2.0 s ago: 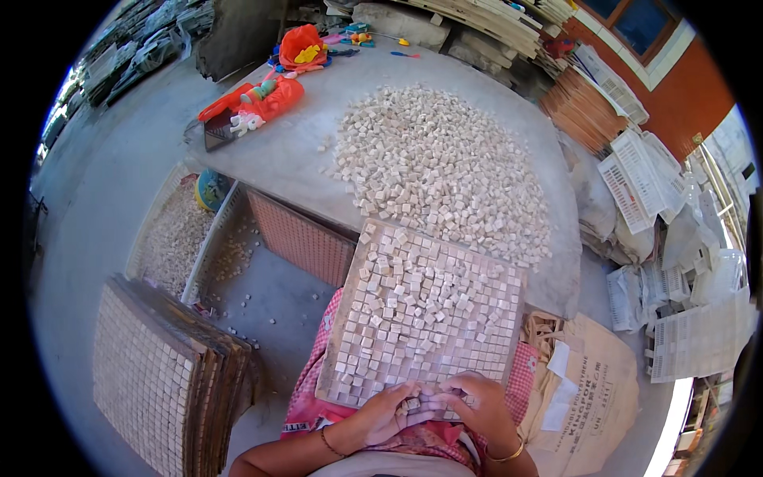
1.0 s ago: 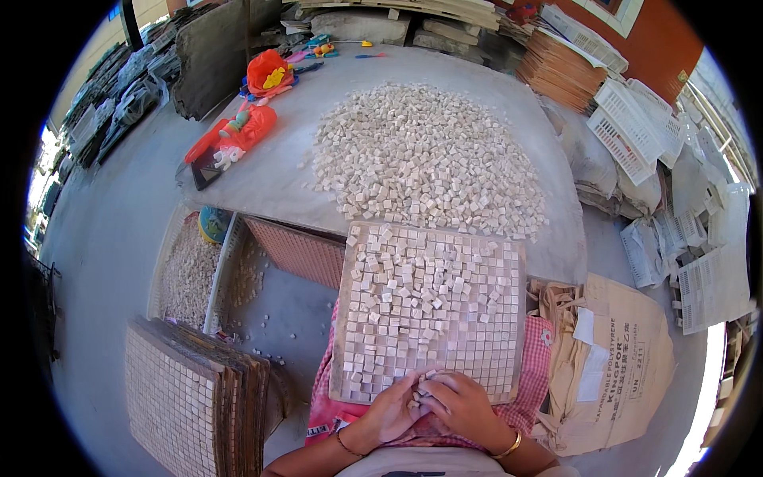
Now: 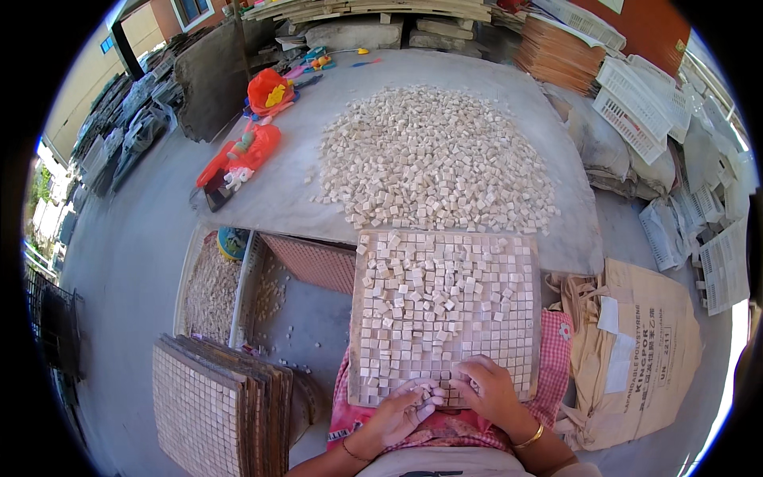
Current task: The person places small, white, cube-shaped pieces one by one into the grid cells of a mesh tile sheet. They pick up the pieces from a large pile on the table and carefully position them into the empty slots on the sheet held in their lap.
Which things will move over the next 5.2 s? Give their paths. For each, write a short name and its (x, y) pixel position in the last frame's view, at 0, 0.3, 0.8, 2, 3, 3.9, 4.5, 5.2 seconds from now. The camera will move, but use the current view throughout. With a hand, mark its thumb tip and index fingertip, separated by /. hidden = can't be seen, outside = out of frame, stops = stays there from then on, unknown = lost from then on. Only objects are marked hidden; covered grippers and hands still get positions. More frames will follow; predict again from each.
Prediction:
handful of small white stone cubes: (424, 398) (406, 411) (408, 412) (405, 413) (408, 415) (393, 419) (334, 396) hidden
left hand: (420, 387)/(434, 384) (410, 393)/(423, 397) (412, 393)/(426, 398) (408, 395)/(420, 402) (408, 401)/(421, 399) (399, 402)/(416, 411) (332, 376)/(343, 377) (367, 328)/(366, 322)
right hand: (454, 385)/(456, 373) (444, 360)/(444, 351) (448, 357)/(446, 352) (435, 369)/(434, 361) (431, 365)/(434, 358) (401, 347)/(396, 340) (394, 358)/(391, 350) (403, 322)/(399, 310)

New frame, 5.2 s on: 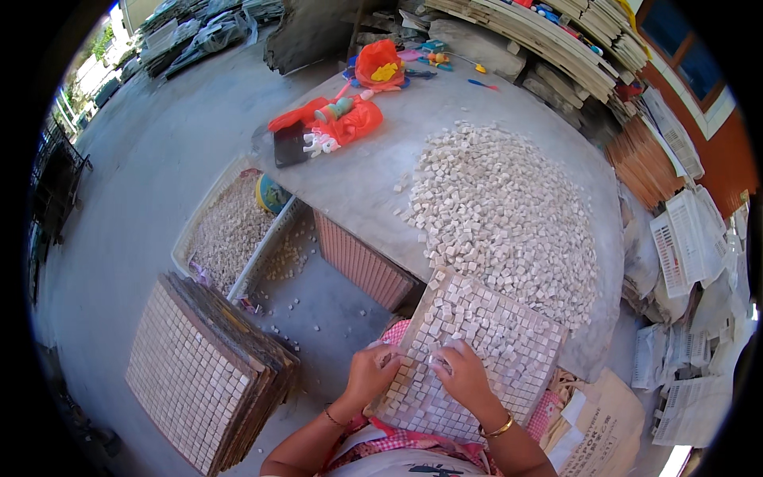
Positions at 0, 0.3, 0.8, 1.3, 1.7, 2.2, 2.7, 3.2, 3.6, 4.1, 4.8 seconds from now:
handful of small white stone cubes: hidden hidden hidden hidden hidden hidden hidden hidden hidden (401, 405) (366, 414)
left hand: (401, 359)/(401, 352) (412, 358)/(408, 349) (382, 341)/(376, 342) (412, 324)/(410, 318) (413, 328)/(411, 318) (407, 343)/(404, 337) (382, 337)/(381, 341) (406, 362)/(415, 348) (405, 360)/(412, 351) (398, 382)/(410, 388) (370, 395)/(378, 403)
right hand: (436, 367)/(438, 355) (456, 373)/(457, 367) (426, 357)/(426, 351) (447, 363)/(444, 361) (486, 388)/(479, 385) (448, 381)/(448, 379) (424, 354)/(430, 347) (440, 348)/(443, 346) (436, 346)/(440, 347) (420, 393)/(422, 381) (416, 367)/(419, 362)

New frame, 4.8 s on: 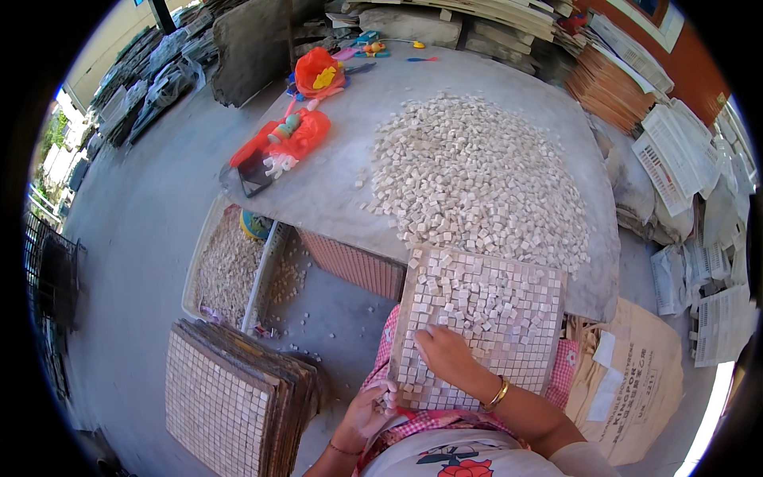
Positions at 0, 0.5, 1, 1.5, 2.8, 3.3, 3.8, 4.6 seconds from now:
handful of small white stone cubes: (384, 403) (388, 395) (374, 391) (394, 395) hidden hidden hidden hidden
left hand: (383, 384)/(392, 390) (390, 378)/(402, 380) (375, 373)/(384, 375) (393, 377)/(407, 380) (433, 337)/(428, 326) (423, 344)/(420, 334) (425, 361)/(425, 350) (434, 374)/(432, 368)
right hand: (421, 347)/(423, 342) (424, 344)/(422, 341) (417, 357)/(419, 346) (429, 365)/(435, 351) (456, 338)/(455, 334) (451, 336)/(450, 336) (448, 336)/(450, 335) (462, 366)/(458, 363)

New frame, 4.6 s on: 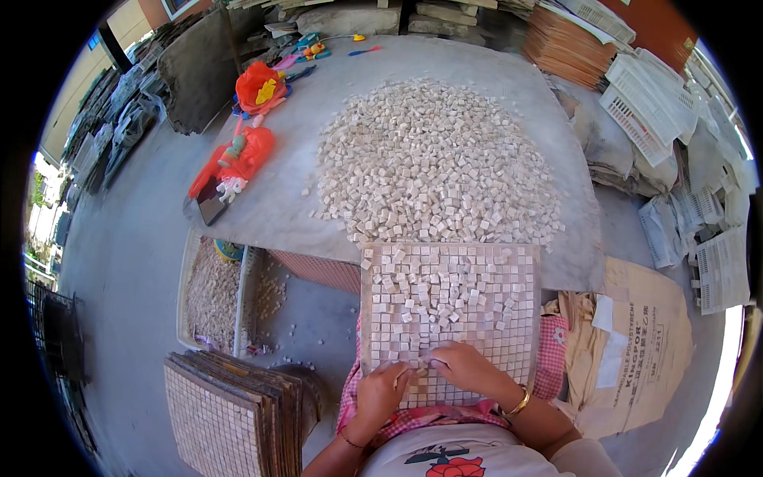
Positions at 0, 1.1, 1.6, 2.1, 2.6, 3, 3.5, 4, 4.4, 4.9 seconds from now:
handful of small white stone cubes: hidden hidden (407, 408) (415, 403) (428, 390) (441, 385) (294, 354) hidden hidden hidden
left hand: (410, 373)/(407, 366) (406, 369)/(411, 373) (411, 384)/(418, 399) (422, 384)/(432, 390) (436, 369)/(443, 378) (437, 365)/(451, 371) (281, 340)/(288, 338) (301, 321)/(297, 308) (422, 350)/(423, 345) (435, 345)/(437, 338)
right hand: (437, 362)/(433, 358) (424, 353)/(426, 343) (461, 353)/(459, 344) (470, 355)/(470, 346) (464, 352)/(464, 345) (464, 353)/(464, 346) (470, 374)/(471, 362) (468, 349)/(469, 341) (450, 350)/(448, 341) (453, 344)/(452, 334)

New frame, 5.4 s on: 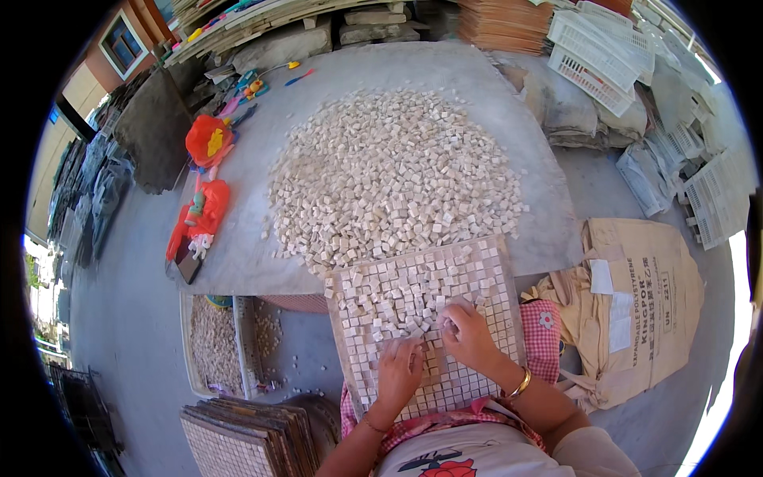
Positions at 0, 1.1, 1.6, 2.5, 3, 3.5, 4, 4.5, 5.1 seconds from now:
left hand: (415, 353)/(414, 346) (391, 338)/(388, 335) (407, 342)/(411, 331) (391, 338)/(390, 339) (402, 348)/(407, 343) (409, 348)/(414, 339) (414, 344)/(411, 341) (401, 366)/(404, 361) (429, 355)/(423, 348)
right hand: (444, 330)/(440, 321) (427, 338)/(418, 324) (430, 333)/(429, 325) (425, 347)/(425, 334) (429, 353)/(422, 342) (435, 343)/(437, 336) (450, 342)/(451, 338) (432, 333)/(433, 330) (429, 325)/(434, 319)

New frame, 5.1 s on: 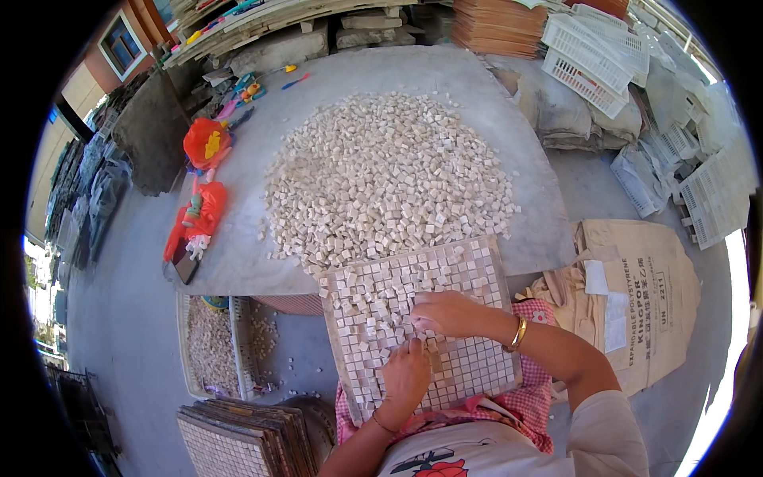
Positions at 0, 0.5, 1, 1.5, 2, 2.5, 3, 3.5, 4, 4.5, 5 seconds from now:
few small white stone cubes: hidden (416, 393) hidden hidden hidden (360, 417) (371, 383) (382, 346) (393, 364) hidden hidden
left hand: (423, 355)/(417, 348) (407, 371)/(419, 374) (392, 385)/(391, 379) (371, 418)/(366, 414) (379, 424)/(378, 426) (352, 392)/(355, 412) (416, 330)/(415, 319) (383, 331)/(385, 333) (383, 344)/(401, 354) (388, 344)/(400, 352) (400, 328)/(393, 323)
right hand: (422, 324)/(427, 318) (426, 378)/(418, 368) (427, 372)/(423, 365) (427, 371)/(428, 366) (419, 378)/(422, 372) (434, 318)/(433, 305) (443, 316)/(445, 303) (427, 322)/(425, 309) (422, 328)/(424, 322) (411, 320)/(410, 311) (414, 316)/(412, 311)

